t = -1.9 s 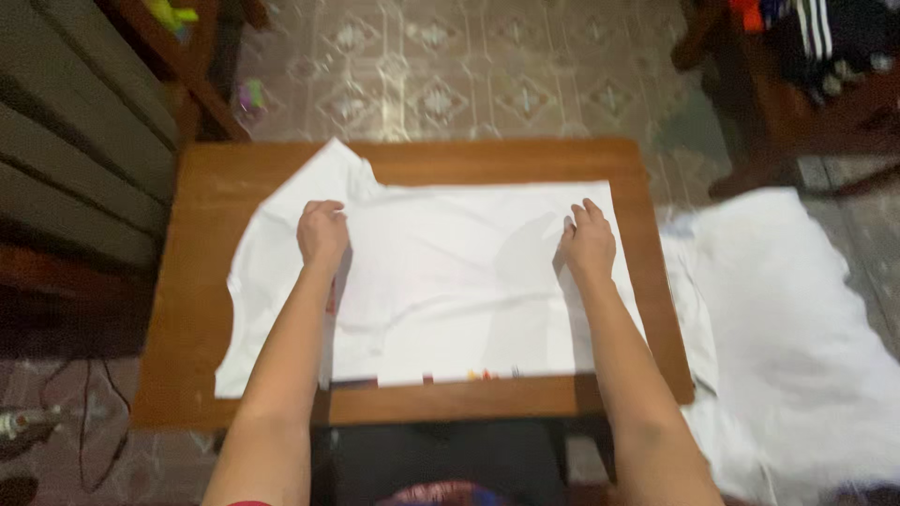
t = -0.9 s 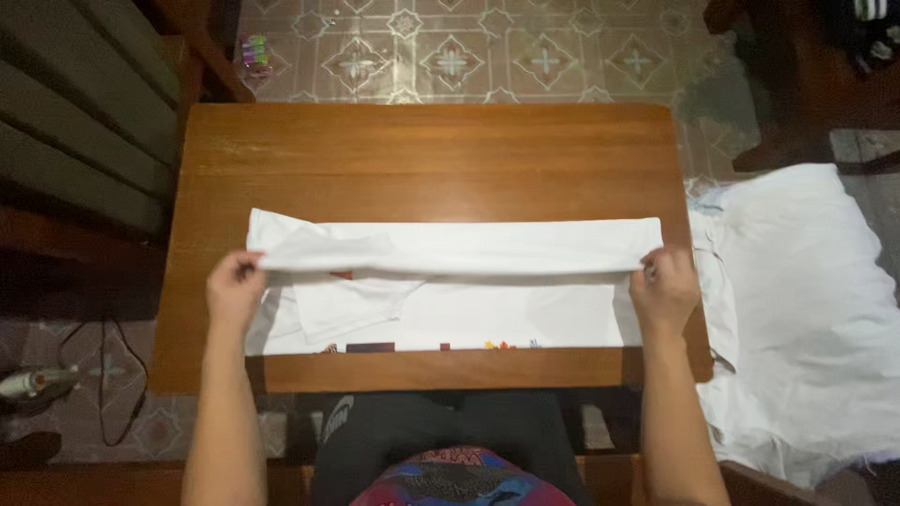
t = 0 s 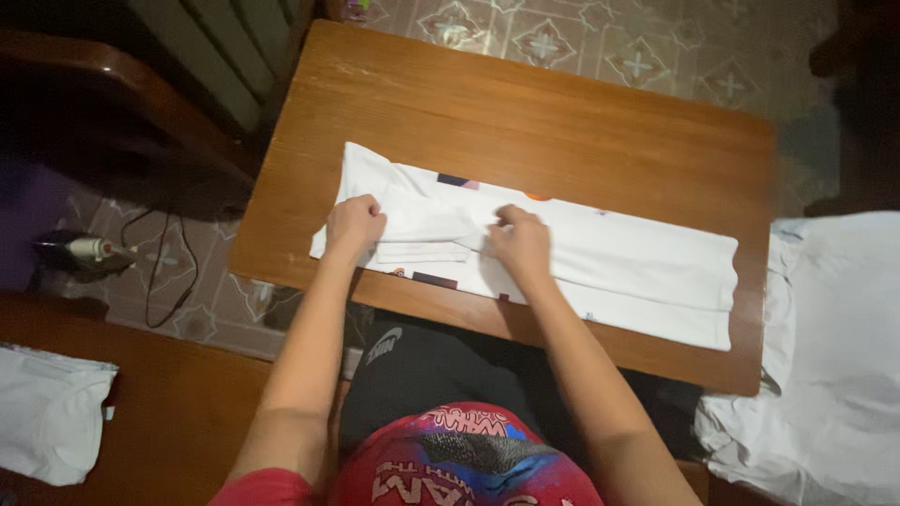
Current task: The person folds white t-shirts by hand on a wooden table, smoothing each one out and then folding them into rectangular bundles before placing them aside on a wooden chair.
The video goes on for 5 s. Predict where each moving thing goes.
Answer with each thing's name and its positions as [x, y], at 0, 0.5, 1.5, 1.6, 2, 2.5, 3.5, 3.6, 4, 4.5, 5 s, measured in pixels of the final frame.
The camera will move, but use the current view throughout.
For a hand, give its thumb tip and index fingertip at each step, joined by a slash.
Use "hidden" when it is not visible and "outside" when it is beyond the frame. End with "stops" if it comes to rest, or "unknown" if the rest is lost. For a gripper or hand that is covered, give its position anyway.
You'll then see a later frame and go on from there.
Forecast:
white t-shirt with printed lettering: [527, 256] [516, 235] [536, 248] [541, 246] [567, 257] [529, 247] [471, 229] [466, 230] [361, 201] outside outside
left hand: [380, 215]/[375, 214] [352, 137]/[331, 120] [557, 302]/[563, 260] [563, 298]/[565, 256] [593, 303]/[596, 268] [422, 190]/[463, 203] [507, 327]/[519, 264] [502, 303]/[515, 243] [372, 174]/[406, 152] outside outside
right hand: [493, 227]/[499, 216] [445, 197]/[456, 182] [695, 301]/[735, 295] [708, 304]/[748, 305] [752, 299]/[756, 301] [474, 270]/[492, 227] [550, 264]/[549, 258] [544, 253]/[544, 243] [451, 238]/[469, 213] [182, 282]/[171, 260] outside

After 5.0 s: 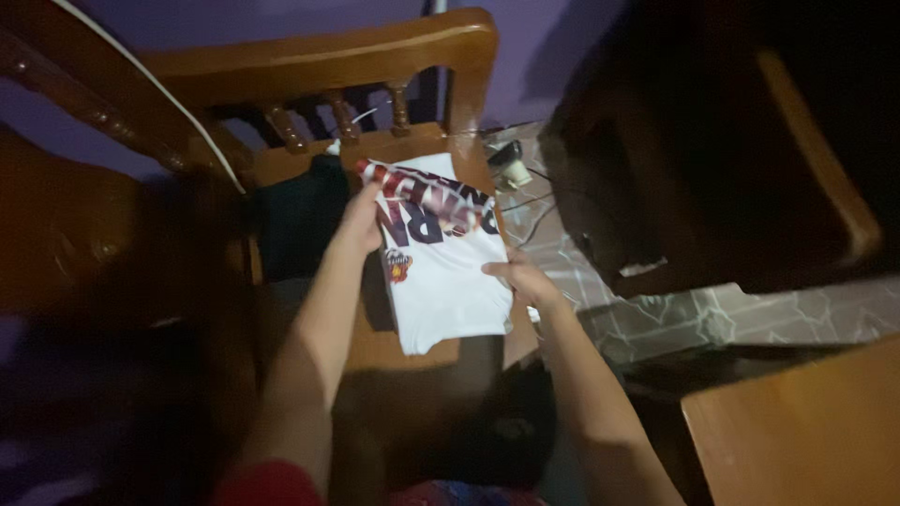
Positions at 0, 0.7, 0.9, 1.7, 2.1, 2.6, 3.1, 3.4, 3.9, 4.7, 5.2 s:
white t-shirt with printed lettering: [439, 260] [428, 208] [424, 211] [435, 198] [449, 199] [440, 197] [447, 191] [613, 407] stops
left hand: [380, 182]/[395, 180] [393, 180]/[391, 174] [388, 196]/[379, 190] [427, 168]/[429, 156] [464, 149]/[457, 147] [393, 154]/[391, 138] [399, 149]/[392, 134] [552, 221]/[555, 199] [787, 496]/[812, 488] outside outside
right hand: [487, 272]/[481, 260] [486, 262]/[483, 252] [478, 264]/[478, 258] [485, 261]/[488, 255] [486, 265]/[489, 259] [487, 271]/[492, 260] [495, 269]/[503, 259] [553, 266]/[565, 249] outside outside outside

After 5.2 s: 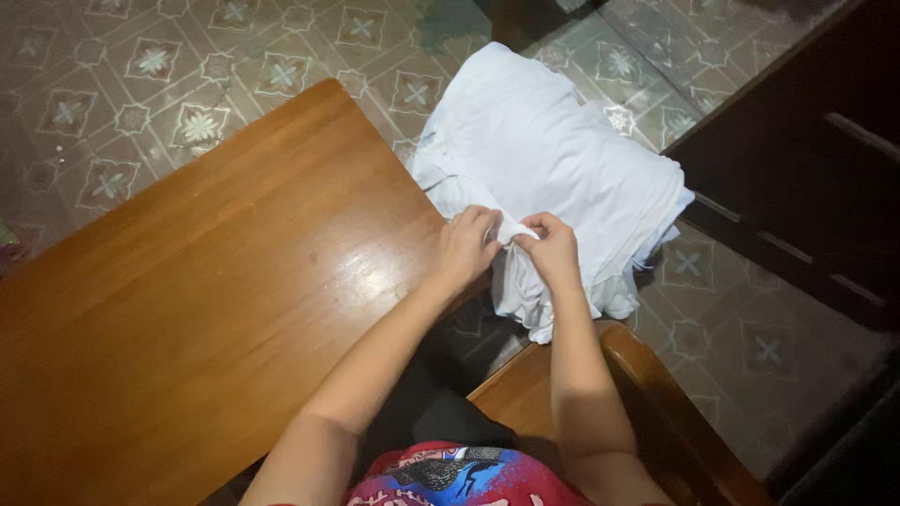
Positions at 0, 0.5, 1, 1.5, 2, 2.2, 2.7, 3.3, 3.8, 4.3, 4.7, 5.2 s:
plain white t-shirt: [555, 176] [547, 188] [162, 363] [93, 412] [158, 371] [156, 376] [174, 375] [148, 433] [173, 497] [192, 488] [195, 494] [200, 491]
left hand: [497, 243]/[497, 215] [439, 195]/[454, 180] outside [83, 377]/outside [238, 377]/[246, 374] [256, 389]/[264, 375] [155, 395]/[171, 375] [165, 431]/[176, 425] [208, 414]/[209, 390] [164, 404]/[164, 386] [174, 415]/[169, 402] [188, 426]/[199, 402]
right hand: [519, 233]/[525, 225] [503, 267]/[520, 219] [410, 273]/[407, 261] [235, 292]/[206, 311] [251, 383]/[255, 379] [256, 373]/[265, 373] [339, 317]/[321, 315] [261, 430]/[253, 370] [231, 403]/[222, 386] [257, 393]/[251, 371] [247, 385]/[234, 353] [249, 386]/[223, 364]

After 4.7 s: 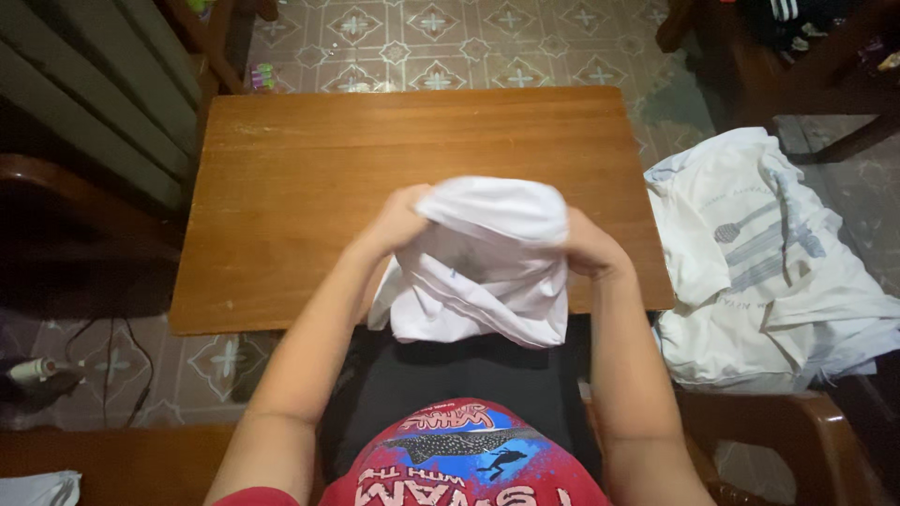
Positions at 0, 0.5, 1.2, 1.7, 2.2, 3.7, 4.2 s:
plain white t-shirt: [481, 260] [495, 257] [461, 277] [475, 260] [460, 228] [479, 260] [475, 262]
left hand: [448, 216]/[444, 207] [455, 228]/[453, 223] [436, 232]/[477, 209] [434, 246]/[448, 216] [396, 214]/[402, 225] [421, 240]/[423, 219] [447, 244]/[460, 232]
right hand: [542, 217]/[525, 198] [555, 214]/[529, 195] [503, 240]/[501, 210] [593, 171]/[588, 168] [561, 207]/[579, 185] [504, 196]/[503, 197] [491, 189]/[510, 176]

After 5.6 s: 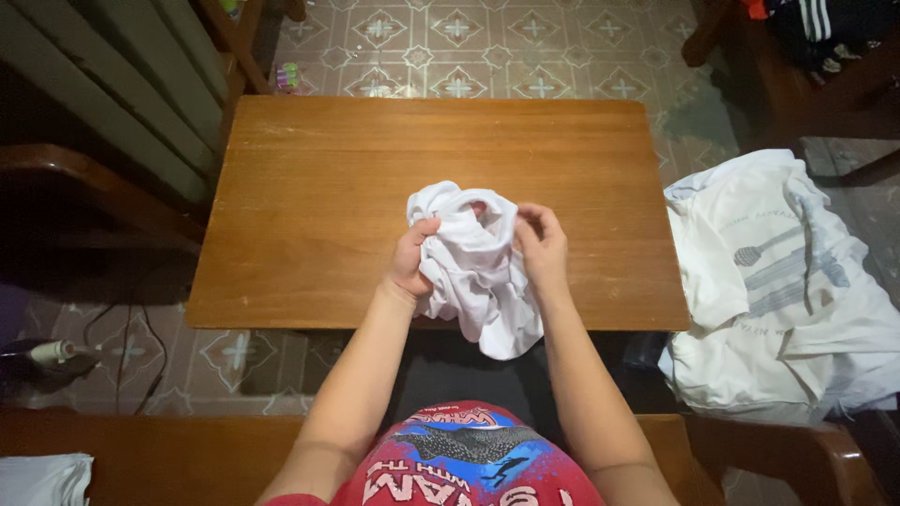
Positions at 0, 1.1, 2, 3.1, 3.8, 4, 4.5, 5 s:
plain white t-shirt: [475, 267] [506, 240] [519, 242] [494, 63] [472, 219] [467, 254] stops
left hand: [435, 218]/[468, 207] [414, 228]/[362, 185] [430, 259]/[427, 254] outside [368, 318]/[369, 321] [381, 253]/[373, 229] [312, 183]/[331, 182] [370, 215]/[378, 210]
right hand: [518, 224]/[519, 215] [448, 255]/[454, 228] [612, 138]/[585, 133] [653, 34]/outside [571, 291]/[574, 296] [549, 257]/[557, 257] [544, 207]/[549, 210] [551, 174]/[554, 175]

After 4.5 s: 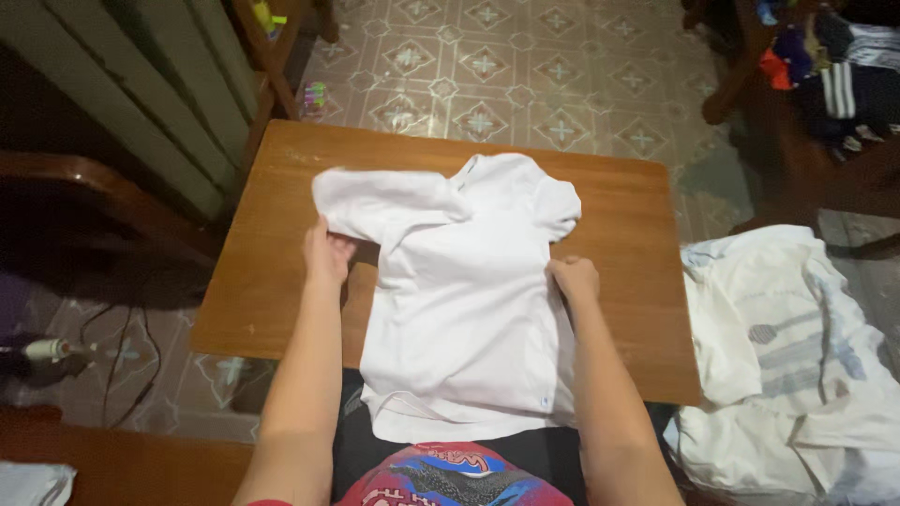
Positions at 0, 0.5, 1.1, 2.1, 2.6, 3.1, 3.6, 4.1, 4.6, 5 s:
plain white t-shirt: [464, 295] [470, 299] [484, 233] [476, 259] [479, 240] [482, 227] [490, 221] [501, 221] [507, 185] [487, 213]
left hand: [329, 215]/[347, 214] [383, 250]/[390, 246] [310, 183]/[310, 175] [325, 193]/[328, 182] [369, 160]/[337, 109] [421, 303]/[422, 294] [376, 266]/[378, 257] [357, 242]/[369, 220] [328, 81]/[337, 67] [362, 283]/[360, 287]
right hand: [557, 260]/[561, 262] [567, 229]/[569, 229] [691, 201]/[699, 194] [668, 219]/[671, 215] [612, 197]/[636, 165] [565, 308]/[560, 299] [623, 233]/[621, 226] [651, 256]/[643, 243] [676, 163]/[682, 120] [598, 310]/[586, 309]

